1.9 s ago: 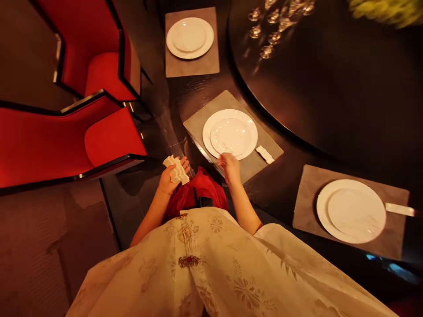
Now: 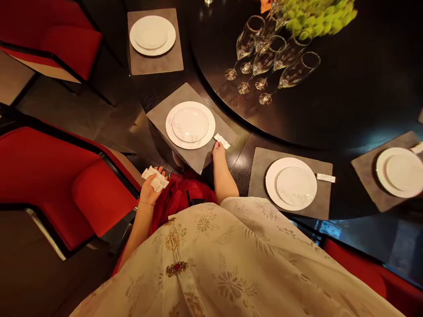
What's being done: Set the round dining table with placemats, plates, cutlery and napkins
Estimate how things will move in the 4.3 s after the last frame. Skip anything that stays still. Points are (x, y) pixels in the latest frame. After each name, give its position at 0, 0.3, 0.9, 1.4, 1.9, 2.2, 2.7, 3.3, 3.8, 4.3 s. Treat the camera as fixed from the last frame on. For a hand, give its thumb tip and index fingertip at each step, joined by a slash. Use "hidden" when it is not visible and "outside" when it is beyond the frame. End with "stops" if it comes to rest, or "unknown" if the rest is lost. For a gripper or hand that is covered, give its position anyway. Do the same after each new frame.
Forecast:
white chopstick rest: hidden hidden (226, 140) (235, 145) stops
white chopstick rest: hidden hidden hidden hidden (158, 51) (172, 63) (174, 67) (175, 67) (176, 69) hidden
white chopstick rest: hidden hidden hidden hidden (84, 75) (86, 77) (81, 51) (84, 40) (80, 32) outside
bunch of white chopstick rests: (155, 179) (148, 170) (135, 156) (120, 125) hidden hidden hidden hidden hidden hidden
left hand: (156, 174)/(156, 169) (150, 167)/(150, 161) (135, 152)/(137, 146) (124, 123)/(127, 115) (89, 71)/(90, 66) (89, 74)/(89, 68) (85, 50)/(87, 44) (88, 39)/(90, 32) (85, 31)/(87, 25) outside

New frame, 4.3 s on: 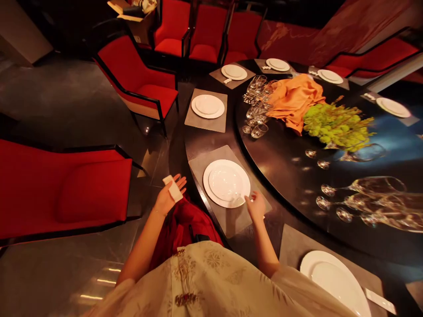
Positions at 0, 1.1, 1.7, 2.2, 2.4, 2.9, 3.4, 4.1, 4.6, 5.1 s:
white chopstick rest: (172, 188) (220, 102) (217, 124) (218, 124) (218, 122) (222, 119) stops
dark round lazy Susan: (337, 141) (337, 141) (337, 141) (337, 141) (337, 141) (319, 107) (322, 112) (325, 118) (325, 107) (326, 107)
bundle of black chopsticks: hidden (258, 93) (258, 93) (258, 93) (258, 93) (258, 93) (258, 93) (258, 93) (259, 104) (259, 112)
left hand: (174, 180)/(179, 174) (216, 101)/(217, 104) (214, 119)/(218, 122) (216, 120)/(218, 122) (217, 120)/(221, 121) (244, 88)/(247, 88) (249, 96)/(253, 91) (252, 101)/(252, 99) (251, 98)/(253, 94) (253, 94)/(255, 91)
right hand: (244, 195)/(246, 191) (222, 105)/(222, 109) (216, 129)/(214, 129) (215, 129)/(214, 129) (226, 126)/(225, 128) (244, 122)/(243, 121) (247, 130)/(244, 128) (251, 147)/(249, 144) (250, 96)/(255, 98) (254, 103)/(260, 112)

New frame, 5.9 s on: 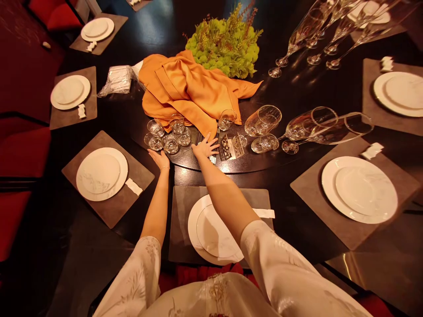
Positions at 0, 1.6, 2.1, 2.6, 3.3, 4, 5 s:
bundle of black chopsticks: (206, 145) (212, 178) (209, 194) (211, 213) (232, 273) (218, 287) (215, 310)
pair of black chopsticks: hidden hidden hidden hidden hidden (253, 243) (249, 230)
left hand: (162, 152)/(149, 149) (220, 167)/(217, 168) (234, 227)/(224, 206) (236, 249)/(228, 236) (247, 283)/(243, 268) (231, 289)/(226, 279) (229, 316)/(223, 299)
right hand: (193, 145)/(211, 133) (216, 182)/(220, 174) (216, 197)/(209, 196) (212, 215)/(203, 216) (240, 288)/(240, 285) (249, 249)/(258, 254) (236, 284)/(232, 277)

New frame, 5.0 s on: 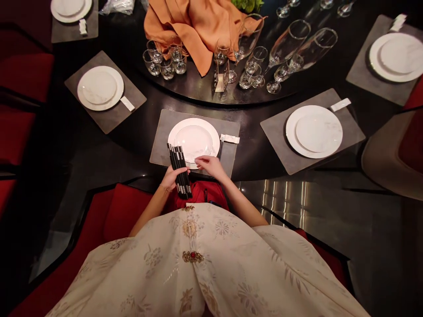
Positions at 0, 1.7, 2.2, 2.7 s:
bundle of black chopsticks: (180, 171) (46, 128) (34, 108) (22, 89)
pair of black chopsticks: hidden (57, 84) (80, 91) (66, 84)
left hand: (187, 168)/(186, 165) (46, 120)/(43, 120) unknown
right hand: (198, 161)/(197, 162) (101, 103)/(107, 105) (118, 105)/(121, 108) (105, 108)/(111, 112)

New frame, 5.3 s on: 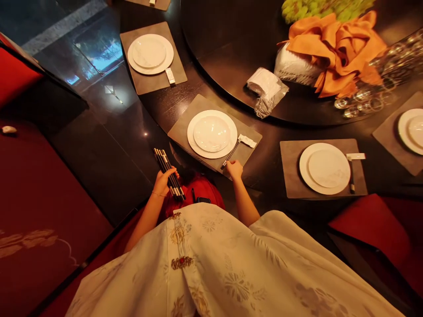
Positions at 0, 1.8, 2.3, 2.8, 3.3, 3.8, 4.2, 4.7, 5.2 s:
bundle of black chopsticks: (169, 174) (82, 68) (77, 42) (75, 30) (72, 16) outside outside outside outside
left hand: (177, 169)/(174, 168) (87, 66)/(87, 67) (84, 42)/(84, 42) (80, 28)/(83, 32) (76, 15)/(83, 21) outside outside outside outside

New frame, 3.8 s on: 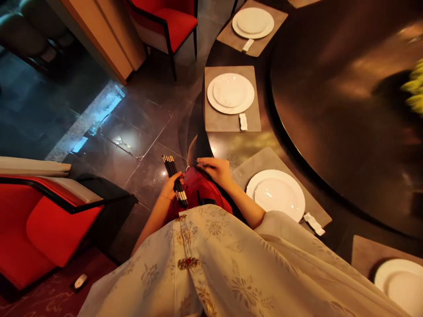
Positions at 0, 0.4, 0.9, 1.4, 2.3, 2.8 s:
bundle of black chopsticks: (175, 180) (174, 125) (184, 92) (170, 80) (175, 66) (184, 47)
pair of black chopsticks: hidden hidden (215, 99) (226, 115) (233, 116) (233, 116)
left hand: (184, 172)/(182, 173) (184, 121)/(180, 123) (194, 92)/(191, 96) (178, 79)/(176, 83) (183, 64)/(183, 70) (190, 46)/(190, 50)
right hand: (200, 165)/(196, 163) (187, 131)/(182, 130) (209, 101)/(208, 105) (225, 113)/(224, 115) (217, 89)/(214, 97) (189, 41)/(189, 49)

